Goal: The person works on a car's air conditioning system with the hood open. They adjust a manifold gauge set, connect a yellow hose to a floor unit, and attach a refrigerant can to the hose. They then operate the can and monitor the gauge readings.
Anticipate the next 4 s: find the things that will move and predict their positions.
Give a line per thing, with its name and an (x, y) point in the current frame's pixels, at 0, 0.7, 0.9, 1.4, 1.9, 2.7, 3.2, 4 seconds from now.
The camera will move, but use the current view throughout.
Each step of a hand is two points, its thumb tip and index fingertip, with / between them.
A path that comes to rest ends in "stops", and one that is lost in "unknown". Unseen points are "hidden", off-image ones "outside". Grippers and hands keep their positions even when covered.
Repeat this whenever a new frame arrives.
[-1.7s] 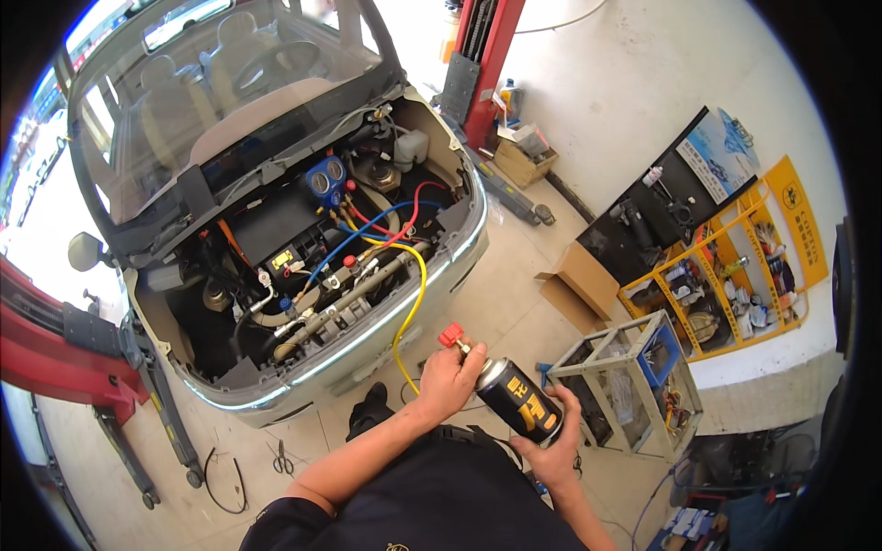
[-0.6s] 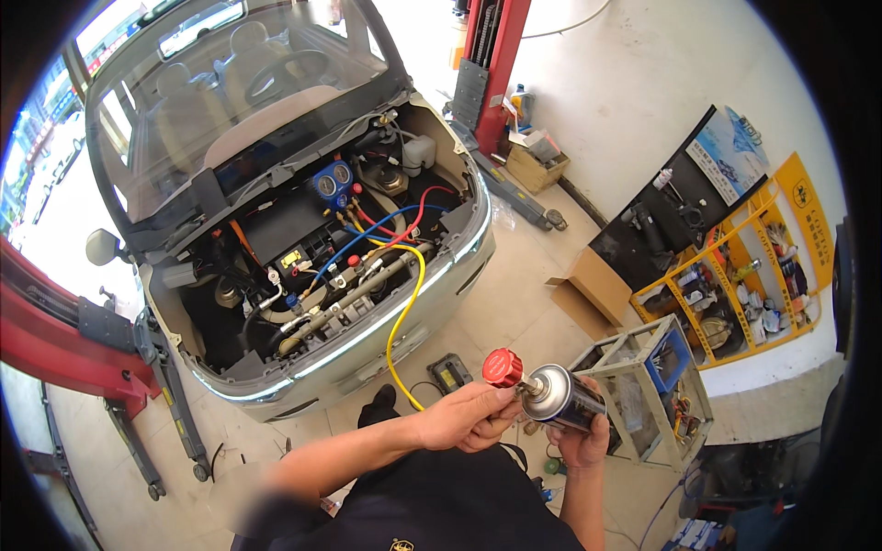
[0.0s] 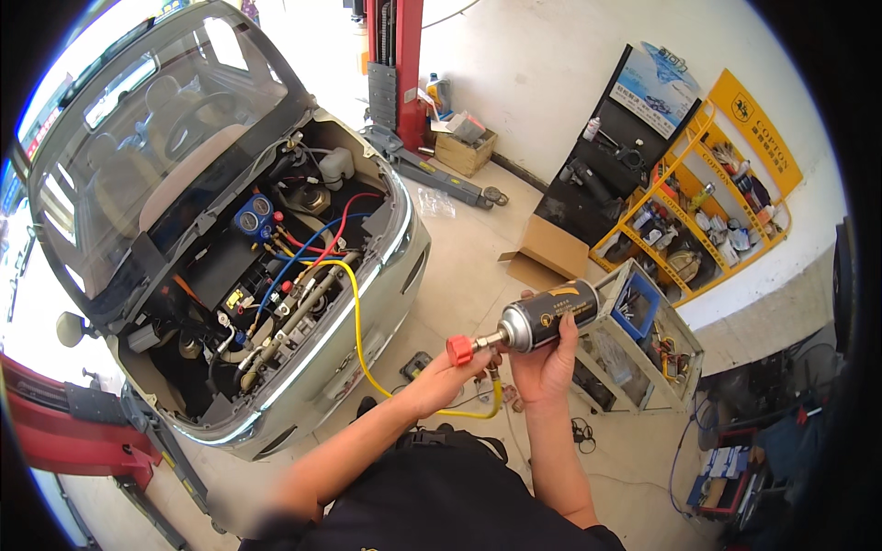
black refrigerant can: (551, 314) (462, 286) (461, 282) (457, 280) (443, 264) (457, 263) (447, 267) (452, 259)
can tap valve with red knob: (470, 347) (406, 345) (405, 326) (415, 298) (397, 314) (412, 289) (405, 314) (389, 274)
yellow charging hose: (360, 344) (322, 298) (327, 296) (340, 288) (332, 278) (341, 288) (334, 288) (326, 285)
left hand: (481, 351)/(491, 349) (402, 363)/(398, 363) (408, 346)/(400, 343) (406, 311)/(401, 301) (394, 334)/(395, 329) (403, 307)/(399, 298) (404, 330)/(407, 327) (386, 286)/(389, 272)
right hand: (571, 319)/(552, 293) (428, 332)/(426, 308) (424, 309)/(433, 301) (428, 294)/(431, 298) (411, 295)/(412, 290) (419, 286)/(427, 289) (422, 292)/(425, 297) (430, 283)/(433, 261)

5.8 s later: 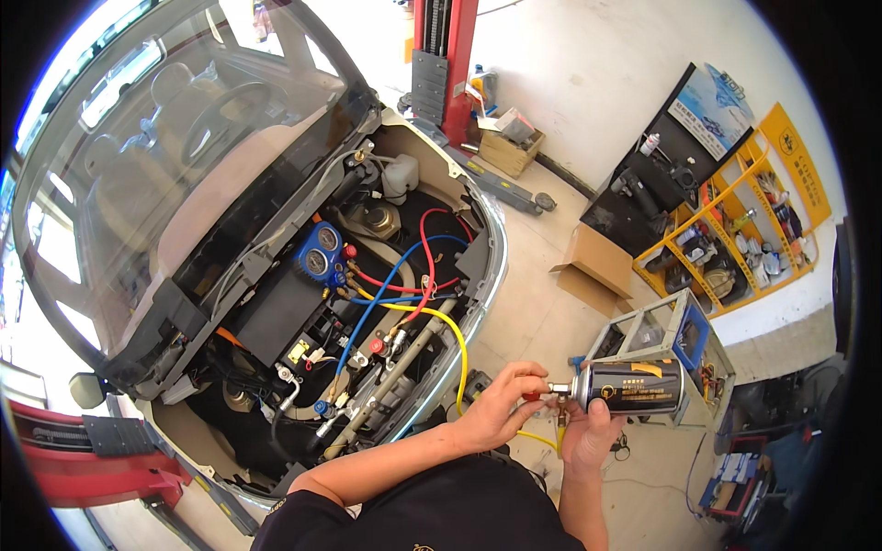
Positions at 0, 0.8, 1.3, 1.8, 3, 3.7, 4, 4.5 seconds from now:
black refrigerant can: (630, 387) (629, 379) (631, 374) (626, 371) (640, 370) (603, 376) (623, 395) (627, 432)
can tap valve with red knob: (549, 391) (541, 392) (545, 395) (546, 399) (559, 392) (526, 405) (546, 403) (565, 429)
yellow charging hose: (464, 369) (459, 359) (456, 365) (456, 359) (463, 362) (458, 372) (463, 380) (455, 390)
left hand: (542, 389)/(544, 374) (540, 395)/(544, 385) (539, 384)/(548, 397) (543, 405)/(534, 380) (541, 382)/(540, 401) (521, 386)/(521, 410) (395, 302)/(383, 308) (352, 264)/(352, 280)
right hand: (592, 402)/(612, 366) (597, 397)/(603, 366) (606, 394)/(604, 364) (607, 390)/(589, 368) (616, 383)/(595, 362) (578, 393)/(580, 373) (600, 404)/(602, 390) (615, 432)/(612, 424)

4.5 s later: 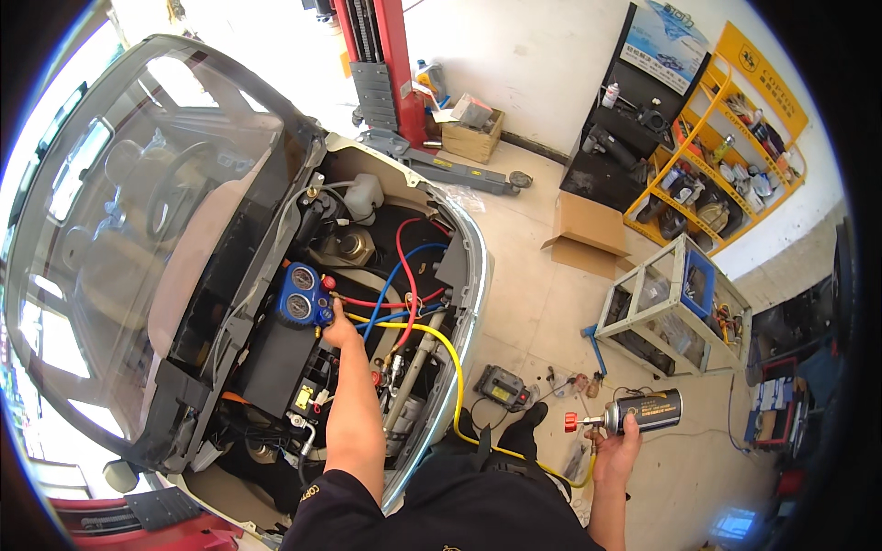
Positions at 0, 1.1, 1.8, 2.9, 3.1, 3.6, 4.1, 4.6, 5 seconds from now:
black refrigerant can: (645, 412) (688, 393) (679, 379) (687, 431) (692, 426) (690, 414) (691, 400) (691, 392) (692, 401)
can tap valve with red knob: (580, 422) (621, 394) (609, 383) (632, 419) (637, 412) (632, 405) (631, 394) (629, 387) (633, 395)
yellow charging hose: (459, 406) (481, 397) (470, 399) (467, 399) (470, 400) (467, 394) (469, 397) (468, 398) (477, 395)
left hand: (335, 298)/(340, 314) (332, 325)/(326, 324) (331, 343)/(324, 349) (328, 292)/(324, 297) (340, 296)/(326, 291) (338, 286)/(330, 284) (349, 320)/(332, 317) (314, 307)/(307, 311) (310, 310)/(305, 310)
right hand: (632, 416)/(629, 405) (673, 398)/(667, 382) (666, 384)/(657, 369) (679, 429)/(672, 414) (684, 423)/(676, 409) (680, 416)/(673, 399) (680, 400)/(672, 385) (680, 392)/(671, 377) (680, 401)/(672, 386)

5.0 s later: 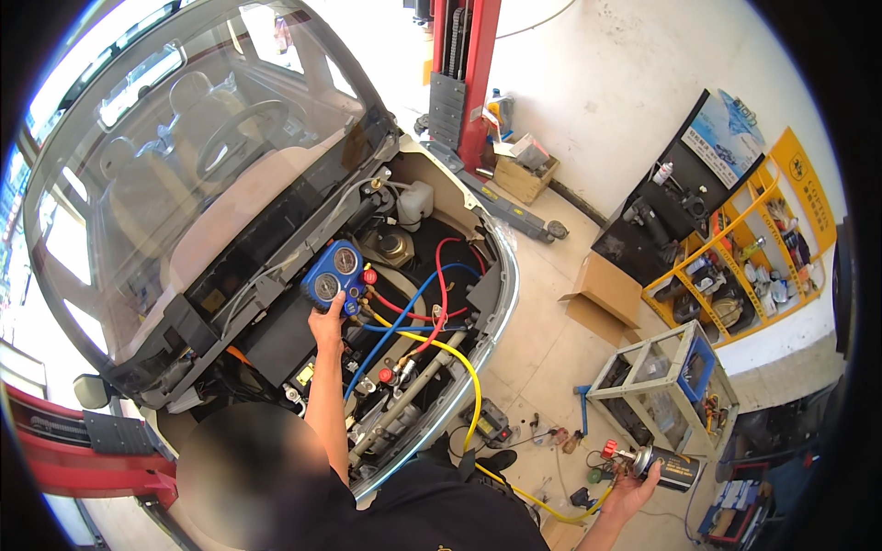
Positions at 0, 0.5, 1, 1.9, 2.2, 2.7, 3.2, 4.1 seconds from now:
black refrigerant can: (668, 468) (667, 459) (667, 438) (700, 452) (749, 454) (757, 429) (769, 416) (776, 446)
can tap valve with red knob: (617, 452) (615, 444) (611, 426) (645, 431) (690, 437) (702, 419) (726, 400) (751, 413)
blue manifold gauge set: (338, 277) (316, 306) (301, 349) (321, 355) (323, 358) (303, 358) (260, 357) (250, 262)
yellow charging hose: (475, 417) (482, 418) (484, 420) (490, 435) (512, 431) (504, 440) (526, 414) (517, 389)
left hand: (340, 293)/(333, 292) (318, 329)/(310, 320) (304, 363)/(310, 361) (324, 372)/(319, 379) (326, 377)/(318, 381) (301, 379)/(293, 379) (252, 387)/(240, 382) (217, 270)/(211, 258)
right hand: (658, 465)/(654, 452) (659, 456)/(654, 443) (655, 435)/(651, 422) (687, 449)/(685, 429) (732, 466)/(737, 426) (746, 439)/(747, 407) (764, 423)/(760, 396) (779, 446)/(775, 419)

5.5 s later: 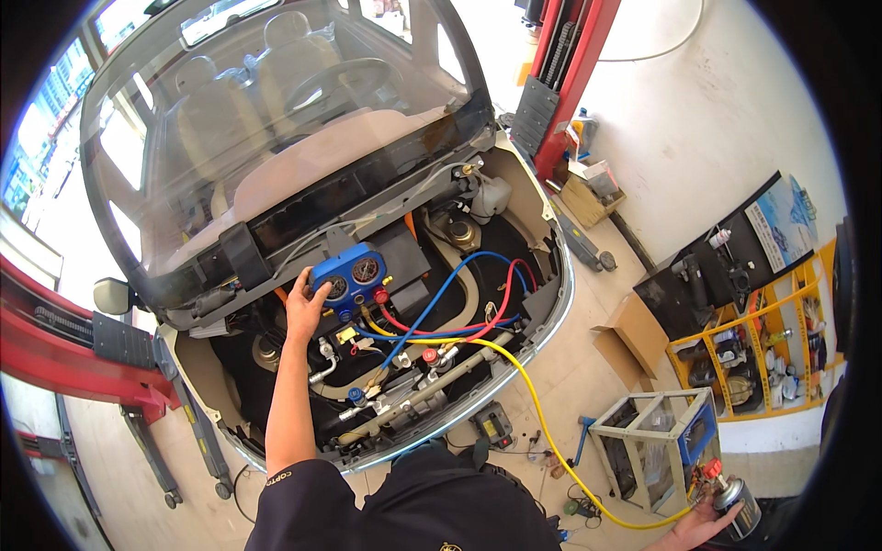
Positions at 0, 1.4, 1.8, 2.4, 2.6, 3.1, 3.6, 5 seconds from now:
black refrigerant can: (736, 507) (783, 473) (790, 470) hidden (757, 512) hidden hidden (663, 232)
can tap valve with red knob: (715, 474) (754, 436) (765, 429) (782, 419) (716, 472) (709, 506) (767, 503) (587, 251)
blue manifold gauge set: (349, 281) (316, 368) (320, 375) (315, 375) (311, 372) (315, 366) (314, 368) (314, 378)
yellow charging hose: (536, 402) (535, 405) (544, 421) (556, 447) (556, 460) (526, 461) (527, 467) (529, 366)
left hand: (329, 286)/(313, 267) (305, 382)/(297, 377) (307, 390)/(292, 392) (331, 419)/(320, 412) (341, 383)/(328, 375) (346, 351)/(336, 358) (350, 360)/(336, 367) (296, 457)/(288, 459)
right hand: (740, 505)/(738, 483) (767, 507)/(788, 464) unknown

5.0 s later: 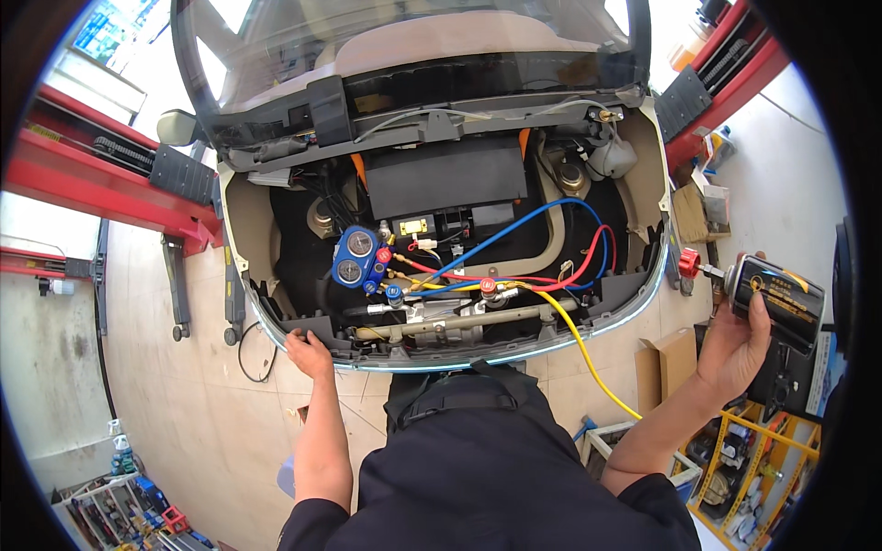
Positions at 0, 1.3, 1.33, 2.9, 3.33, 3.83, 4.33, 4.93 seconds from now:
black refrigerant can: (776, 299) (796, 353) (794, 353) (789, 363) (788, 364) (788, 349) (788, 355) (784, 365)
can tap valve with red knob: (699, 266) (721, 286) (719, 288) (720, 299) (722, 299) (714, 293) (715, 298) (717, 305)
yellow charging hose: (584, 353) (590, 365) (589, 365) (579, 371) (574, 369) (568, 368) (573, 373) (574, 378)
left hand: (309, 333)/(300, 332) (308, 333)/(304, 331) (308, 333)/(304, 331) (324, 310)/(306, 305) (327, 308)/(310, 305) (324, 309)/(312, 306) stops
right hand: (757, 299)/(776, 270) (778, 338)/(806, 312) (775, 338)/(803, 312) (772, 353)/(795, 320) (775, 355)/(796, 324) (773, 345)/(793, 309) (769, 345)/(787, 313) (769, 354)/(785, 326)

